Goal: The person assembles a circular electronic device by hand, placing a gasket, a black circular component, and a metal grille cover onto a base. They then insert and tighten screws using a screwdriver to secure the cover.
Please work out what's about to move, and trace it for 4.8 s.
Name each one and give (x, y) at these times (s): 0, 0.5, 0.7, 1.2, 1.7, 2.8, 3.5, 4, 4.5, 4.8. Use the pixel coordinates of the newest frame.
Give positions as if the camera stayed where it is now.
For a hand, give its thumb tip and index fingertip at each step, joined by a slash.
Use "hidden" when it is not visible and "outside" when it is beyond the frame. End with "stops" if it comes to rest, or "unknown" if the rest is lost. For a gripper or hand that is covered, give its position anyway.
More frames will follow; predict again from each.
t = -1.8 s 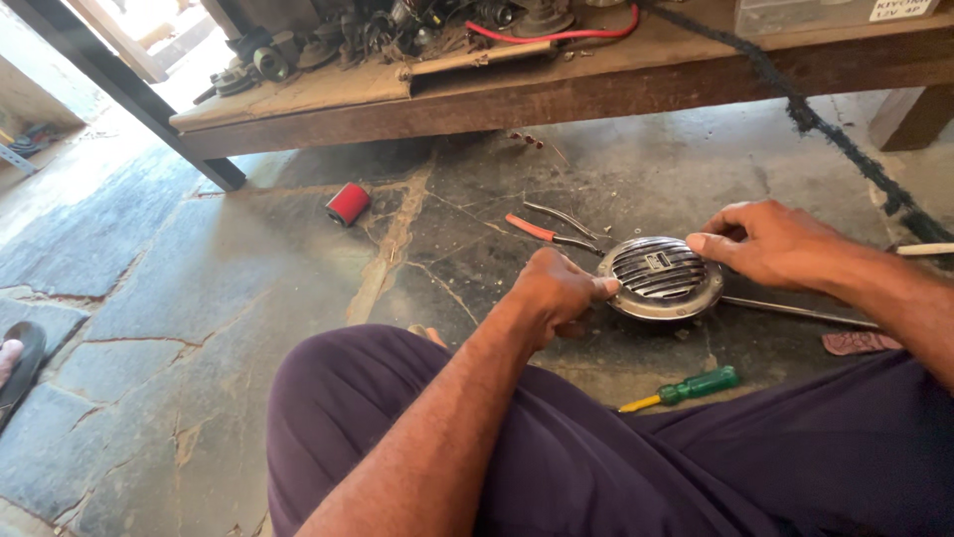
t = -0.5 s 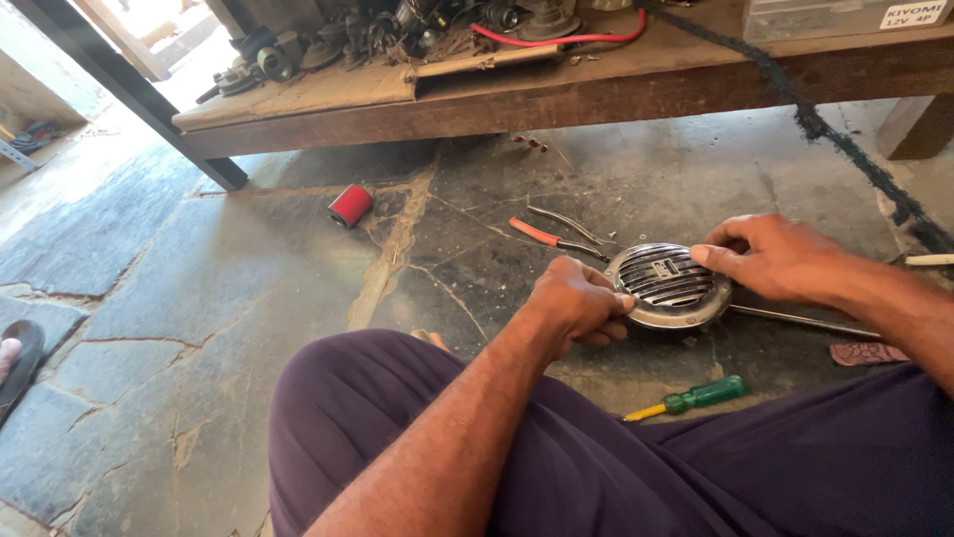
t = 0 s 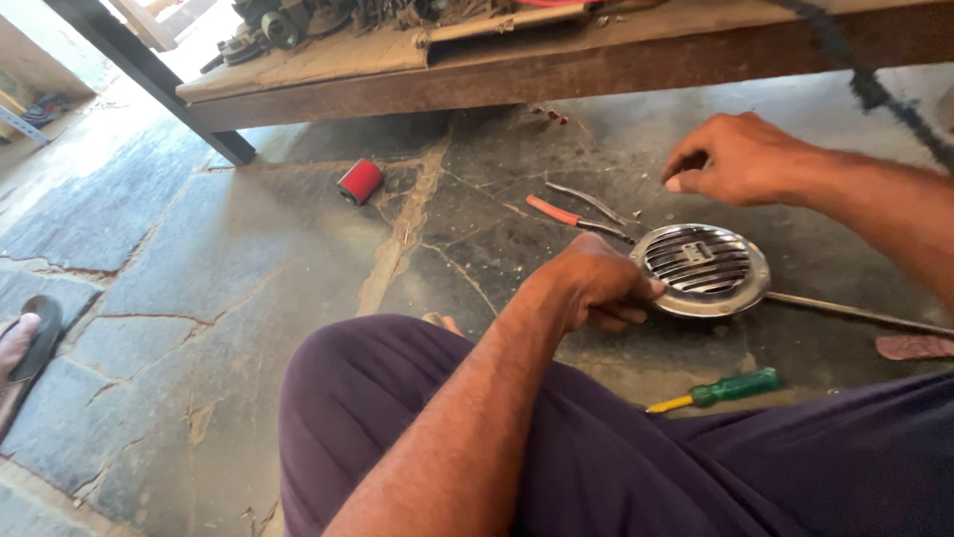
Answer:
round chrome horn with grille cover: (699, 268) (709, 270) (705, 269) (701, 283) (706, 290) (710, 305) (700, 299) stops
green and yellow screwdriver: (714, 392) (714, 392) (714, 392) (714, 392) (714, 392) (714, 392) (714, 392) (660, 406) (688, 412) (685, 384)
small metal screw: hidden hidden (682, 181) (731, 236) (718, 235) hidden hidden hidden hidden hidden
left hand: (662, 286)/(650, 289) (690, 257)/(660, 281) (685, 257)/(664, 277) (685, 292)/(663, 276) (689, 307)/(669, 271) (705, 350)/(661, 323) (622, 222)/(590, 247) (620, 269)/(634, 258) (619, 266)/(618, 257) (630, 236)/(628, 233)
right hand: (675, 189)/(670, 173) (652, 213)/(644, 203) (689, 182)/(683, 173) (738, 235)/(733, 226) (730, 237)/(726, 229) (692, 242)/(684, 228) (818, 356)/(817, 341) (673, 388)/(673, 385) (704, 396)/(708, 392) (723, 411)/(702, 380)

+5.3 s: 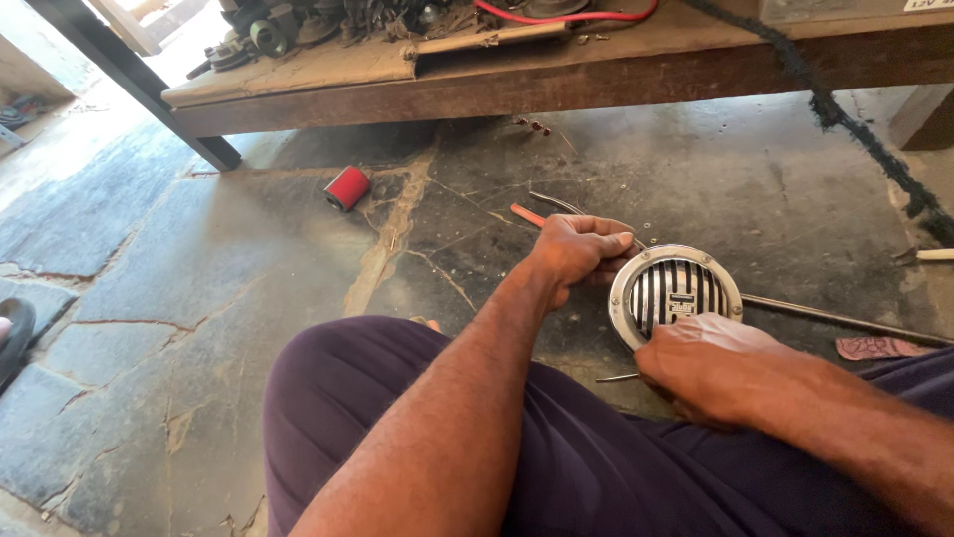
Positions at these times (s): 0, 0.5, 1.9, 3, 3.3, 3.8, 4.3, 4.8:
green and yellow screwdriver: (638, 376) (701, 366) (701, 366) (701, 366) (701, 366) (716, 368) (803, 308) (778, 175)
left hand: (625, 236)/(629, 238) (595, 221)/(593, 216) (646, 187)/(643, 176) (663, 188)/(665, 181) (629, 196)/(632, 205) (607, 228)/(612, 230) (627, 246)/(638, 245) (631, 254)/(640, 254)
right hand: (679, 400)/(673, 387) (695, 211)/(698, 196) (669, 180)/(659, 187) (715, 211)/(694, 196) (767, 384)/(763, 327) (788, 392)/(795, 376) (848, 287)/(853, 267) (810, 160)/(805, 136)

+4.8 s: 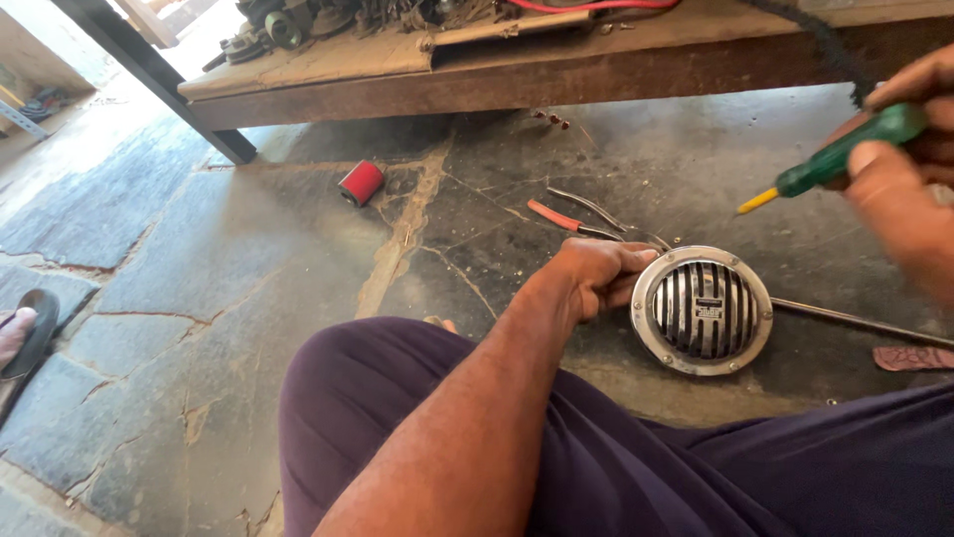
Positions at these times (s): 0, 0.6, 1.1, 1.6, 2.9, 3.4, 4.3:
green and yellow screwdriver: (812, 173) (754, 210) (748, 212) (742, 216) (733, 221) (721, 227) (717, 235)
left hand: (650, 252)/(660, 251) (652, 251)/(666, 250) (651, 249)/(667, 248) (651, 253)/(668, 250) (640, 257)/(662, 260) (647, 267)/(663, 259) (648, 272)/(655, 266)
right hand: (846, 156)/(841, 130) (785, 195)/(804, 149) (770, 197)/(801, 157) (764, 206)/(786, 168) (740, 216)/(766, 183) (728, 222)/(753, 190) (728, 219)/(737, 189)

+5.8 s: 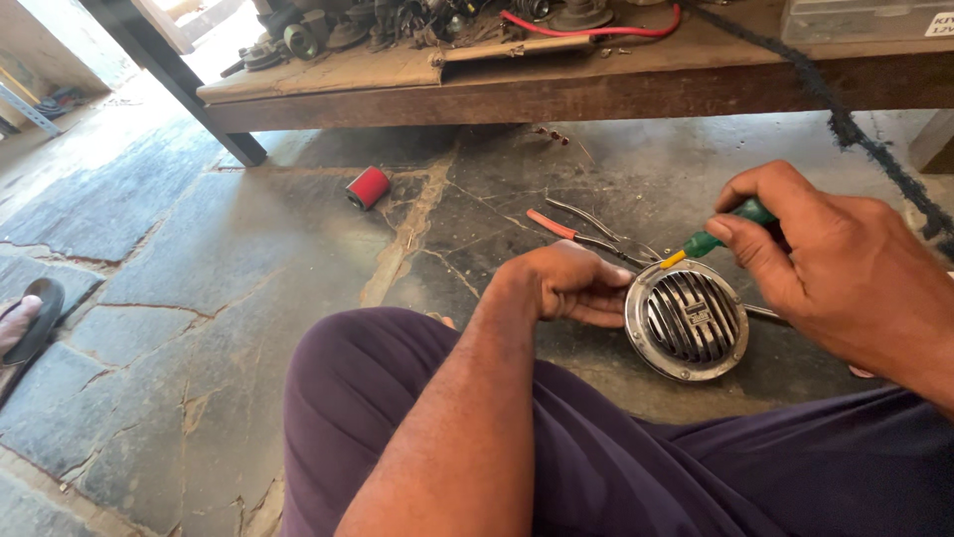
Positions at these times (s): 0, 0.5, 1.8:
right hand: (724, 236)/(735, 212) (690, 246)/(712, 225) (670, 230)/(700, 199)

